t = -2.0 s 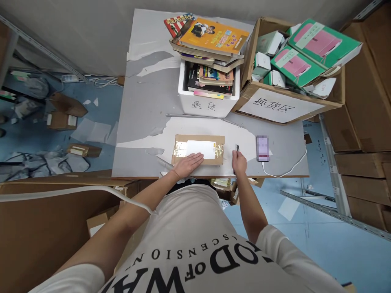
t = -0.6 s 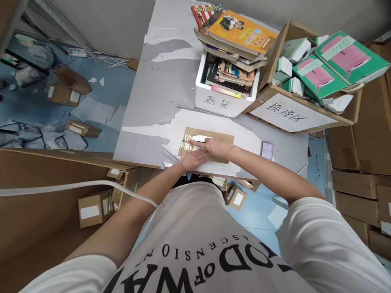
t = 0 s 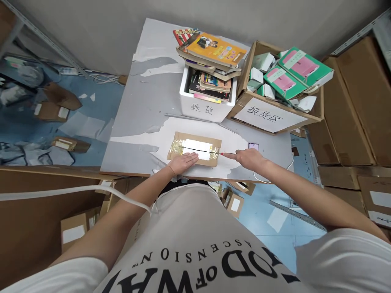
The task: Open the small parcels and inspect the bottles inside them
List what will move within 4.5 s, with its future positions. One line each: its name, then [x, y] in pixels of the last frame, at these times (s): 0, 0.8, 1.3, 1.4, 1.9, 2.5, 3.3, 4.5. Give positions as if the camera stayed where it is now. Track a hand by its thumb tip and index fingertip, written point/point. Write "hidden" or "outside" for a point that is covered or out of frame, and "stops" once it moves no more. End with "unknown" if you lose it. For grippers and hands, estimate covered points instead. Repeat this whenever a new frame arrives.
right hand: [242, 157]/[224, 152] [233, 166]/[233, 158] unknown

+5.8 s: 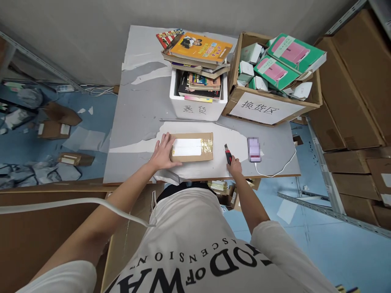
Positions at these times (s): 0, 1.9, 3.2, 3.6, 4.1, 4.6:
red and black utility knife: [229, 157] hidden [225, 159] [216, 161] stops
left hand: [182, 165]/[176, 137] [185, 165]/[181, 137] [183, 167]/[188, 157] stops

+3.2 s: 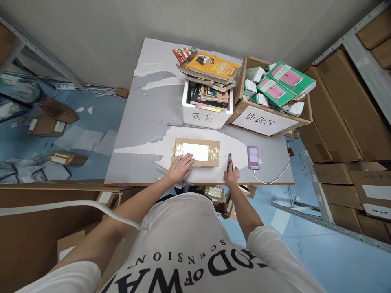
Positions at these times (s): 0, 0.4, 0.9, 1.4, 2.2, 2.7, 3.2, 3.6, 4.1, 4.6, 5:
left hand: [190, 170]/[195, 161] [191, 171]/[196, 161] [190, 166]/[196, 162] [190, 165]/[195, 163] [190, 167]/[195, 161] [177, 167]/[182, 143] [177, 165]/[181, 146] [177, 166]/[180, 156] [179, 168]/[181, 157] [178, 173]/[182, 152] [178, 147]/[173, 141]
right hand: [226, 168]/[231, 162] [192, 152]/[189, 140] [191, 144]/[186, 142] [184, 143]/[180, 138] [205, 136]/[206, 128] [187, 165]/[188, 154] [170, 158]/[176, 154] [173, 160]/[178, 157] [174, 162]/[179, 161] [179, 164]/[181, 155] [222, 171]/[226, 165]

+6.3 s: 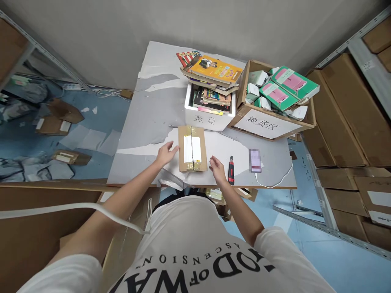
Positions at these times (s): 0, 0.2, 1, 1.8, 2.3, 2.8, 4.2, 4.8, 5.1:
small brown cardboard parcel: [192, 149] [193, 150] [192, 153] [191, 153] [191, 152] [191, 153] [191, 152] [190, 156] [192, 157]
red and black utility knife: [231, 170] [231, 170] hidden [225, 169] [222, 167] [220, 159] [230, 163] [227, 171] [227, 171]
left hand: [178, 147]/[173, 142] [180, 132]/[178, 125] [170, 159]/[165, 152] [197, 169]/[195, 148] [197, 168]/[195, 148] [198, 168]/[195, 147] [196, 165]/[194, 153] [190, 181]/[190, 174] [191, 162]/[187, 163]
right hand: [210, 160]/[211, 155] [208, 172]/[211, 168] [223, 158]/[225, 154] [225, 174]/[226, 166] [222, 173]/[224, 161] [223, 165]/[219, 161] [227, 163]/[234, 155] [209, 135]/[211, 131] [197, 154]/[194, 154]

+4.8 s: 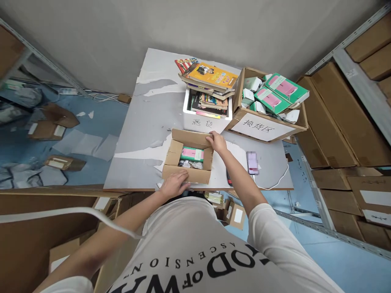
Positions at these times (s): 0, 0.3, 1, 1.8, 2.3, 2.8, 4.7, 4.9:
crumpled white packing paper: [191, 164] [191, 164] [191, 164] [191, 164] [191, 166] [192, 167] [143, 157] [146, 156]
green and pink product box: [192, 155] [192, 155] [192, 155] [192, 155] [192, 155] [192, 155] [192, 155] [185, 162]
left hand: [189, 184]/[190, 176] [190, 165]/[186, 165] [182, 171]/[178, 152] [181, 174]/[180, 163] unknown
right hand: [208, 138]/[209, 134] [196, 157]/[193, 157] [210, 172]/[208, 169] [217, 165]/[215, 165] unknown

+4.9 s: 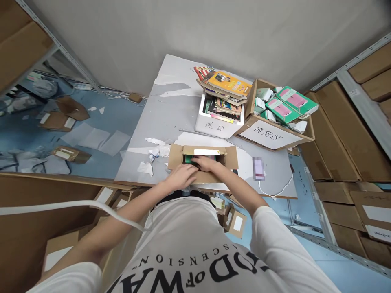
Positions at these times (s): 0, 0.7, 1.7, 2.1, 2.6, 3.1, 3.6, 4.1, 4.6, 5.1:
small brown cardboard parcel: [203, 163] [202, 162] [203, 137] stops
green and pink product box: [198, 160] [199, 160] [211, 168] [207, 167] [206, 170] [208, 167] [208, 167] [208, 166] [207, 168] [204, 168]
left hand: [193, 179]/[196, 171] [195, 175]/[192, 172] [203, 174]/[205, 156] [209, 176]/[208, 157] [208, 182]/[207, 163] [207, 179]/[206, 165] [206, 178]/[206, 165] [206, 176]/[207, 166] [204, 176]/[206, 167] [206, 178]/[205, 166]
right hand: [197, 167]/[190, 163] [191, 163]/[191, 157] [206, 171]/[212, 167] [207, 174]/[208, 166] [207, 176]/[206, 168] [215, 157]/[214, 150] [215, 172]/[213, 172] [204, 170]/[204, 167] [205, 172]/[209, 166] [214, 169]/[218, 161]

